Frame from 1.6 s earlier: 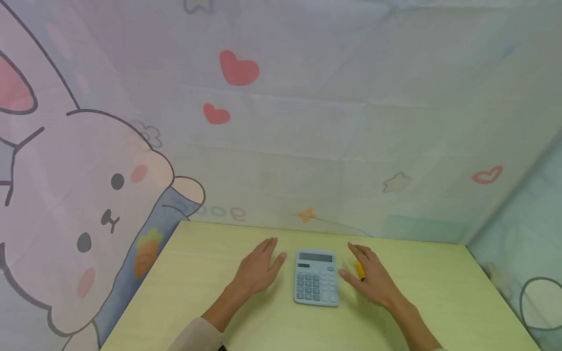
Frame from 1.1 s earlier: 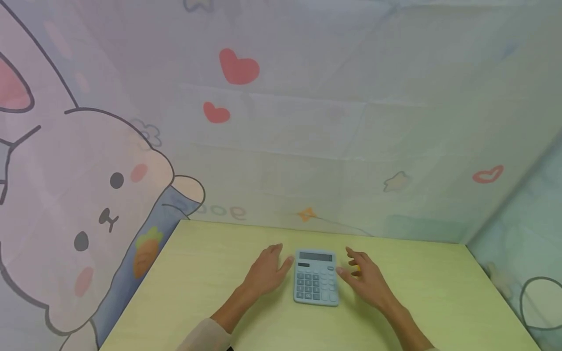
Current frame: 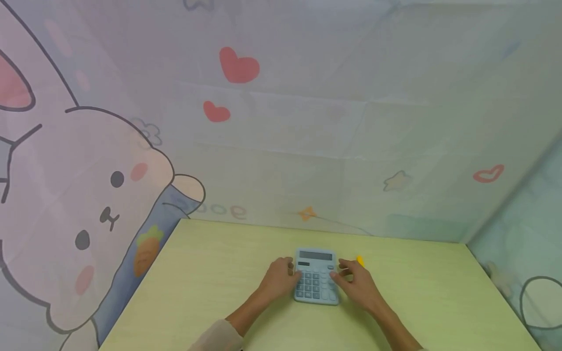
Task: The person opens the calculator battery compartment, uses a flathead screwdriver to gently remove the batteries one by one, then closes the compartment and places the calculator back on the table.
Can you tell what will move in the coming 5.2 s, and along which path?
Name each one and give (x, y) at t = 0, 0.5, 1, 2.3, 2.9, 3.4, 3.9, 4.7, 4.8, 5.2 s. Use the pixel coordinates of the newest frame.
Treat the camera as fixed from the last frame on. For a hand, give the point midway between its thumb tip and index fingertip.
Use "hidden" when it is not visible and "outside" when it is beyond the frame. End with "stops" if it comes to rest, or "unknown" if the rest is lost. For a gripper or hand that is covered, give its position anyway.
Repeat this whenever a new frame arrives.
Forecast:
light blue calculator: (316, 277) (316, 277) (316, 277) (315, 275) (317, 268) (318, 267) (318, 264) (317, 257) stops
left hand: (294, 261) (295, 264) (296, 264) (295, 260) (298, 253) (298, 252) (298, 249) (297, 241) stops
right hand: (330, 261) (329, 264) (327, 267) (325, 264) (328, 257) (327, 255) (328, 250) (331, 240) stops

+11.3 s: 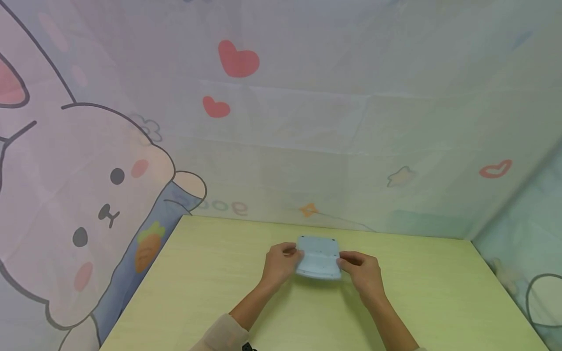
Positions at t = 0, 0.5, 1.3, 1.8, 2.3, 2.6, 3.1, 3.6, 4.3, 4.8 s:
light blue battery cover: (319, 255) (318, 258) (320, 264) (318, 266) stops
left hand: (297, 244) (296, 247) (298, 252) stops

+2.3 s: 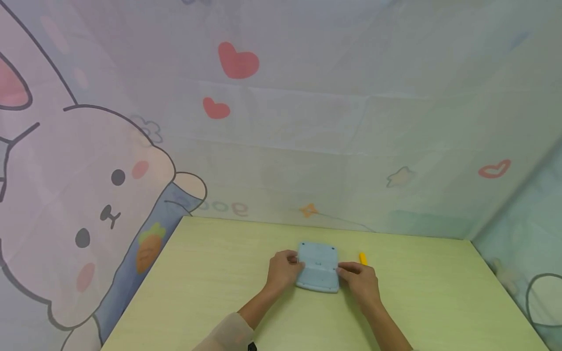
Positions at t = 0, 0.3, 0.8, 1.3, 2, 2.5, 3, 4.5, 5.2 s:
left hand: (298, 255) (297, 255) (297, 256) (297, 256) (296, 256) (295, 256) (295, 256) (311, 260) (312, 262)
right hand: (334, 263) (333, 263) (333, 263) (333, 263) (333, 263) (333, 263) (332, 262) (318, 262) (312, 263)

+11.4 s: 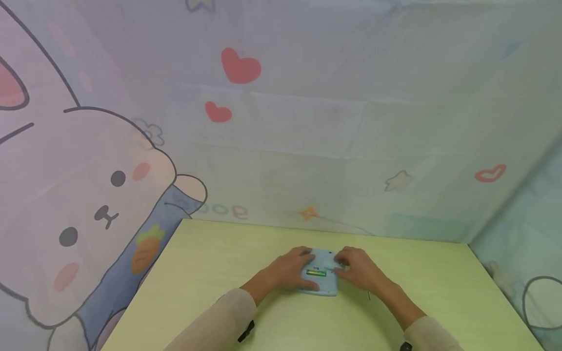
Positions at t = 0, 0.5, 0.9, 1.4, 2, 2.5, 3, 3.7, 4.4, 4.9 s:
light blue battery cover: (337, 265) (343, 265) (345, 267) stops
right hand: (329, 261) (336, 259) (339, 260) (342, 263) (341, 265) (340, 266) (340, 266) (339, 266) (340, 266) (344, 260)

